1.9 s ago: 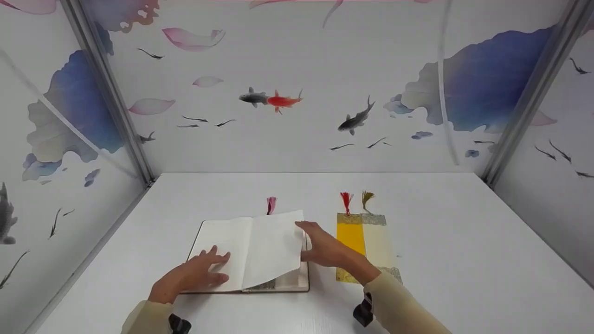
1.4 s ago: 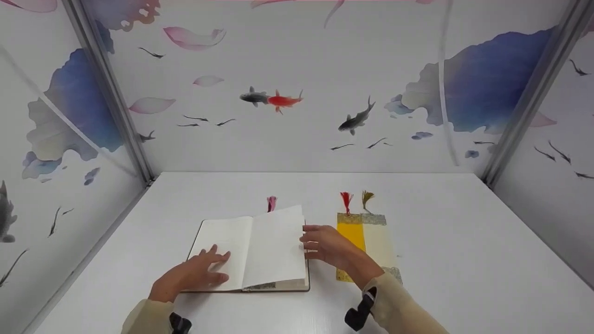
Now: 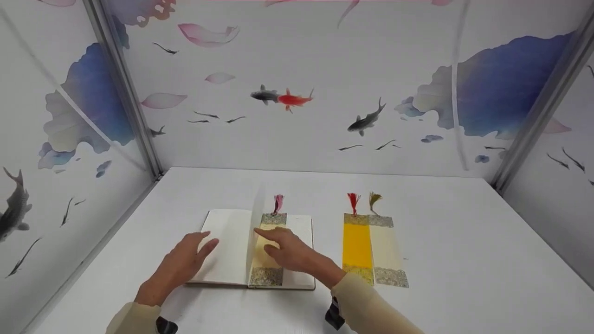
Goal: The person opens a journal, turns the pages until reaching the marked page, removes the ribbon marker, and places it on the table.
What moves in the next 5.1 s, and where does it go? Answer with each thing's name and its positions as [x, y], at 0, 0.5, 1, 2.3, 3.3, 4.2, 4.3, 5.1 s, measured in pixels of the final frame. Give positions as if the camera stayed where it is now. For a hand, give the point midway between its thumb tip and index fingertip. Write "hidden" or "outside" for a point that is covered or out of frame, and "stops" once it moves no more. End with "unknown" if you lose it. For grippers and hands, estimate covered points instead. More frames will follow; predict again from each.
beige bookmark with dark tassel: [268, 250] [268, 250] [268, 250] [276, 254] [341, 197] [408, 220] [410, 231] [415, 254]
left hand: [219, 238] [206, 221] [232, 253] [239, 261] stops
right hand: [265, 238] [255, 257] [254, 261] [289, 256] [354, 196] [422, 220] [423, 228] [430, 251]

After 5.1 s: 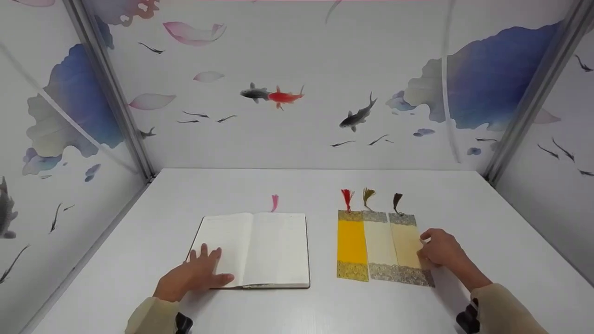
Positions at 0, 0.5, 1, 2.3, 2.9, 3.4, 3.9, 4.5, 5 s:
right hand: [423, 245] [384, 230] [337, 226] [286, 274] [295, 269] [296, 270] [296, 266] [302, 236] [284, 228]

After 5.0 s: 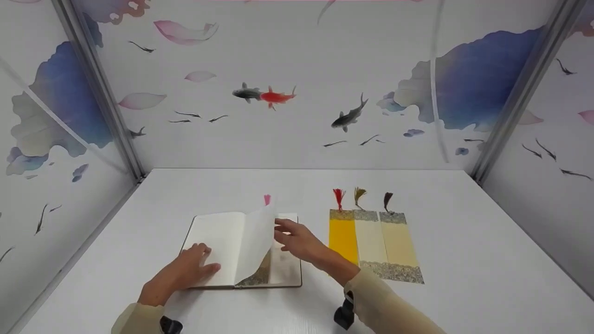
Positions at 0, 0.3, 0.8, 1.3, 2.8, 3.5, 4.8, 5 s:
beige bookmark with pink tassel: [263, 264] [263, 264] [263, 264] [263, 264] [261, 253] [276, 255] [423, 204] [427, 218]
left hand: [222, 257] [214, 244] [184, 229] [183, 224] [219, 265] [219, 266] [220, 271] [219, 273]
right hand: [275, 227] [253, 242] [241, 261] [239, 271] [269, 257] [294, 255] [439, 202] [442, 217]

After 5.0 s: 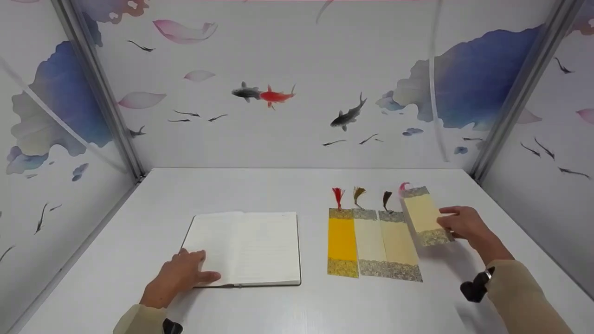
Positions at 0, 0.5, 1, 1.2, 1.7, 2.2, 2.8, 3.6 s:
beige bookmark with pink tassel: [426, 216] [426, 244] [427, 248] stops
left hand: [219, 271] [218, 272] [217, 272] [217, 270] [214, 256] [196, 244] [189, 240] unknown
right hand: [441, 215] [444, 245] [444, 254] [426, 241] [335, 236] [298, 247] [297, 250] unknown

